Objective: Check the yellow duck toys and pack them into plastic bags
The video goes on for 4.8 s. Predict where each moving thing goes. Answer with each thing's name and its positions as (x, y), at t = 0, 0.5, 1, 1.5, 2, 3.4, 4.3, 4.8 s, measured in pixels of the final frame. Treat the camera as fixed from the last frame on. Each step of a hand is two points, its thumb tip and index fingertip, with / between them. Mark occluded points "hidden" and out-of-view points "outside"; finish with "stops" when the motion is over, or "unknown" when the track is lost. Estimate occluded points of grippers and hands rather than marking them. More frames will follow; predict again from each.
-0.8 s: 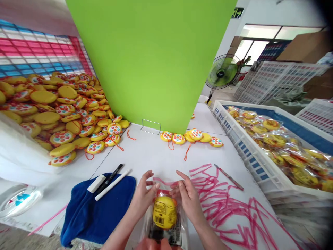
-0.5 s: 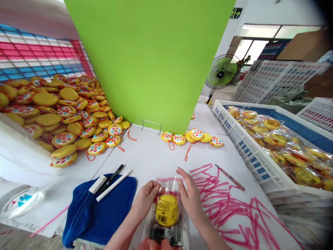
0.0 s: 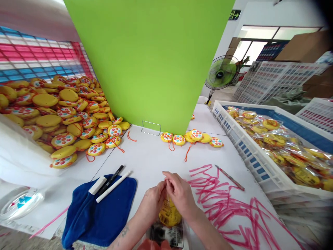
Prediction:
yellow duck toy in clear plastic bag: (169, 212) (167, 205) (168, 205) (169, 203) (169, 199) hidden hidden hidden
yellow duck toy: (206, 138) (206, 138) (206, 138) (206, 138) (206, 138) (206, 138) (190, 151) (183, 159)
yellow duck toy: (196, 135) (196, 135) (196, 135) (196, 135) (196, 135) (191, 137) (174, 173) (174, 173)
pink adhesive backing strip: (185, 174) (199, 169) (200, 167) (200, 167) (200, 167) hidden hidden hidden
left hand: (166, 189)/(171, 188) (160, 183)/(162, 183) (163, 184)/(162, 187) (157, 183)/(160, 181) (154, 180)/(150, 191) unknown
right hand: (169, 181)/(164, 173) (205, 161)/(212, 157) (180, 185)/(179, 182) (185, 187)/(181, 184) (183, 179)/(177, 186) (187, 139)/(188, 137) (189, 151)/(192, 148) (183, 158)/(187, 152)

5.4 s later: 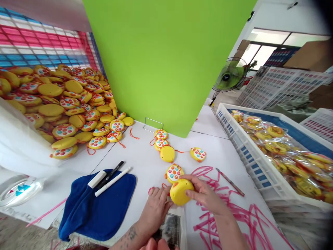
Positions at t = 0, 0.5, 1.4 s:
yellow duck toy: (182, 192) (182, 196) (171, 203)
left hand: (170, 200)/(172, 186) (170, 201)/(172, 202) (170, 199)/(172, 201)
right hand: (187, 193)/(181, 180) (183, 197)/(177, 184) (184, 183)/(181, 184)

